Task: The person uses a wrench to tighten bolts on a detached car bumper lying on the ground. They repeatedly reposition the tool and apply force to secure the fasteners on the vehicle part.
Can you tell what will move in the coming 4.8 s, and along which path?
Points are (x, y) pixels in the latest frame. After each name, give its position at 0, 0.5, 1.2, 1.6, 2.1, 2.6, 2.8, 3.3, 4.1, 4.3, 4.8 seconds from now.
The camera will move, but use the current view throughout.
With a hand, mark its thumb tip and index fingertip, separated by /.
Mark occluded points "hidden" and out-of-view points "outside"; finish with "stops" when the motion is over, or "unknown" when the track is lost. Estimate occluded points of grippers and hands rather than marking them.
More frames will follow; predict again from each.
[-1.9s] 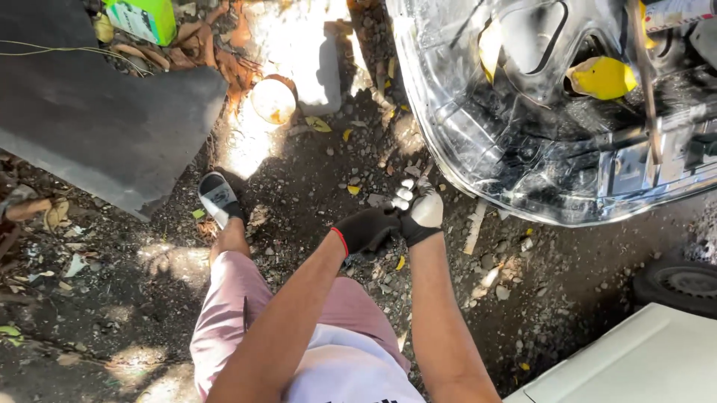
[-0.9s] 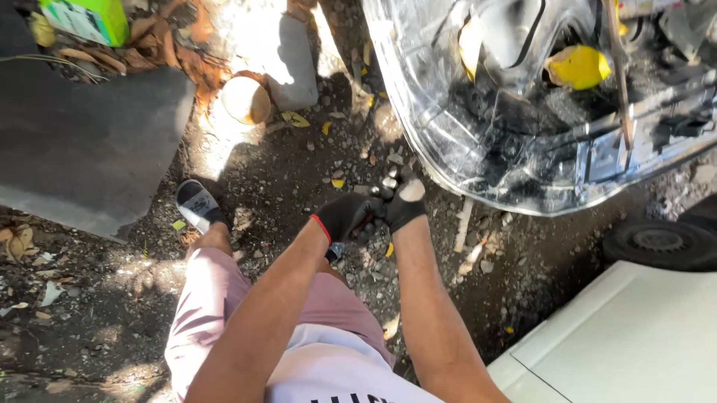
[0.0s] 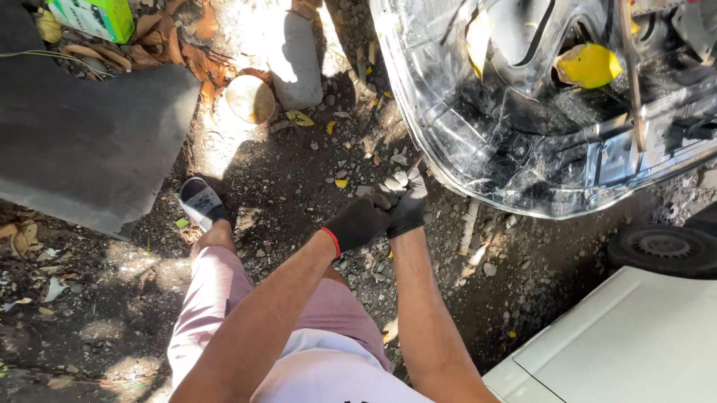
screwdriver with red-brown handle: (403, 186) (352, 201) (374, 251) (362, 266) (379, 214) (366, 179) (371, 183) (362, 178) (370, 168) (361, 160) (349, 153)
left hand: (385, 219)/(388, 215) (345, 236)/(344, 237) (371, 245)/(360, 243) (370, 241)/(364, 247) (401, 197)/(392, 206) (385, 166)/(379, 174) (393, 168)/(383, 174) (388, 168)/(372, 176) (404, 150)/(396, 160) (402, 139)/(397, 153) (376, 138)/(374, 146)
right hand: (416, 164)/(409, 182) (362, 179)/(351, 195) (388, 230)/(379, 231) (368, 267)/(370, 245) (368, 227)/(366, 226) (353, 192)/(364, 191) (365, 200)/(372, 186) (354, 189)/(343, 184) (367, 172)/(354, 168) (346, 161)/(343, 159) (362, 160)/(346, 163)

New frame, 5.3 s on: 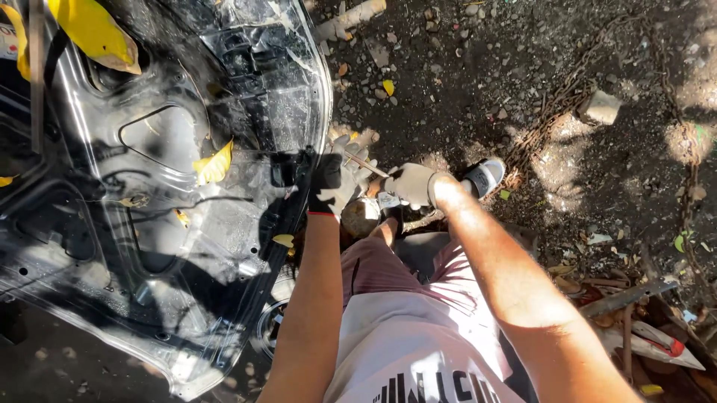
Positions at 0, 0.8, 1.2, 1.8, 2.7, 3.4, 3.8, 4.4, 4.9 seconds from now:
screwdriver with red-brown handle: (383, 175) (365, 190) (376, 192) (393, 182) (388, 158) (389, 158) (390, 160) (387, 173) (392, 161)
left hand: (337, 152)/(345, 136) (332, 152)/(336, 163) (339, 150)/(347, 161) (342, 148)/(351, 138) (339, 141)/(352, 132) (342, 144)/(359, 134) (345, 139)/(359, 138) (346, 146)/(359, 143) (347, 142)/(359, 136)
right hand: (387, 184)/(388, 192) (353, 212)/(370, 209) (374, 208)/(376, 195) (390, 186)/(402, 185) (401, 166)/(403, 158) (393, 160)/(407, 162) (392, 163)/(409, 165) (389, 171)/(404, 186) (392, 162)/(412, 166)

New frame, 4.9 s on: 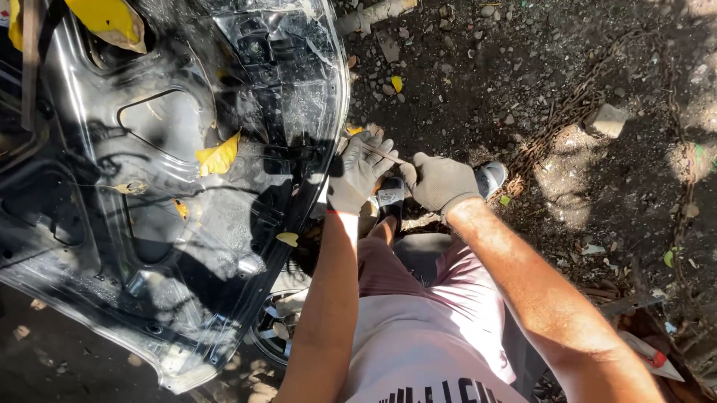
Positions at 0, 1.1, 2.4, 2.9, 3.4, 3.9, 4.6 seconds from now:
screwdriver with red-brown handle: (401, 163) (400, 167) (395, 177) (394, 181) (392, 178) (393, 173) (411, 154)
left hand: (356, 140)/(368, 135) (330, 132)/(353, 135) (344, 157)/(358, 149) (328, 144)/(354, 135) (325, 148)/(359, 140) (341, 139)/(357, 131) (361, 135)/(355, 128)
right hand: (403, 166)/(422, 171) (401, 170)/(417, 176) (398, 186)/(410, 189) (397, 189)/(411, 193) (396, 184)/(411, 189) (399, 179)/(416, 178) (447, 170)/(442, 166)

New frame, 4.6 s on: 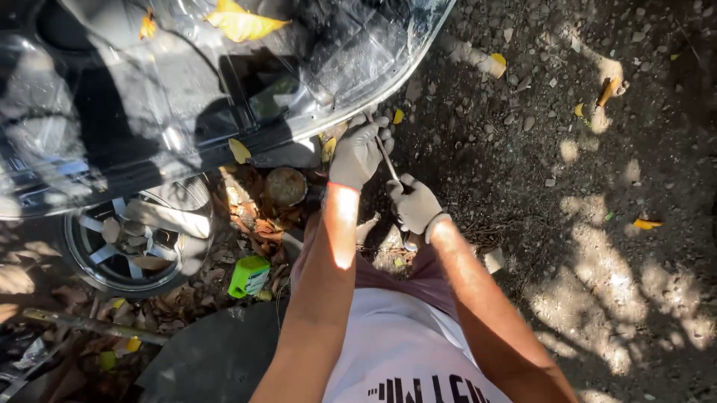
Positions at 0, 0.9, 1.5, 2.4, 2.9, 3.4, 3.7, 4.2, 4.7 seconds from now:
screwdriver with red-brown handle: (393, 175) (393, 175) (383, 173) (385, 157) (395, 178) (385, 182) (386, 179) (382, 172) (380, 184)
left hand: (374, 127)/(374, 117) (359, 116)/(371, 112) (324, 112)/(338, 115) (340, 105)/(359, 110) (355, 125)/(373, 118) (364, 129)/(365, 126) stops
right hand: (404, 208)/(403, 202) (384, 188)/(391, 192) (374, 178)/(387, 187) (395, 198)/(390, 174) (412, 211)/(402, 191) (389, 201)/(385, 176) (384, 189)/(383, 192) (376, 182)/(380, 188) (378, 206)/(376, 206)

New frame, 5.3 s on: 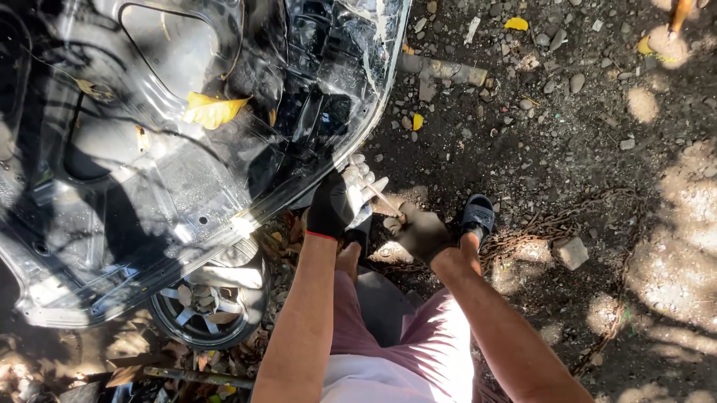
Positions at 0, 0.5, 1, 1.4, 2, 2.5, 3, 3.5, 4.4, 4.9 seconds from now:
screwdriver with red-brown handle: (395, 210) (391, 224) (391, 216) (387, 214) (384, 216) (387, 222) (390, 219) (390, 219) (381, 224) (358, 226)
left hand: (358, 170)/(360, 161) (359, 169)/(362, 157) (349, 169)/(353, 152) (346, 164)/(355, 152) (343, 159)/(347, 150) (348, 161)/(354, 149) (350, 163)/(358, 151) (347, 158)/(358, 150) (340, 167)/(350, 152) (345, 160)/(359, 154)
right hand: (388, 221)/(401, 223) (388, 236)/(388, 253) (394, 236)/(389, 243) (388, 233)/(382, 241) (385, 233)/(378, 247) (381, 232)/(389, 248) (382, 234)/(382, 226) (380, 234)/(389, 237) (385, 223)/(380, 243) (356, 236)/(353, 248)

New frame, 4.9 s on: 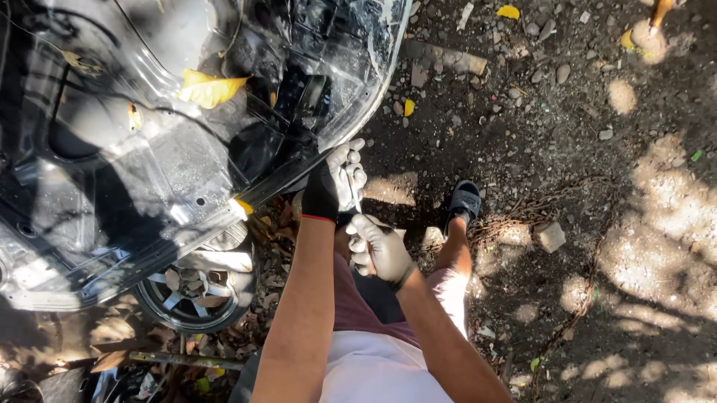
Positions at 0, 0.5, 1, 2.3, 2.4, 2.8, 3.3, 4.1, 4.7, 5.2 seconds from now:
screwdriver with red-brown handle: (360, 213) (370, 211) (372, 211) (389, 193) (388, 191) (390, 195) (396, 195) (402, 196) (447, 260) (440, 214)
left hand: (347, 148)/(360, 142) (352, 148)/(360, 140) (350, 151)/(358, 140) (354, 148)/(363, 133) (351, 144)/(364, 133) (356, 147)/(366, 130) (317, 135)/(355, 129) (307, 137)/(351, 130) (364, 175)/(393, 168) (362, 189)/(380, 175)
right hand: (358, 221)/(355, 234) (371, 215)/(366, 232) (368, 219)/(366, 234) (390, 199)/(394, 220) (387, 193)/(391, 215) (391, 201)/(394, 212) (398, 209)/(397, 206) (402, 220)/(406, 215) (450, 261)/(456, 269) (437, 229)/(443, 234)

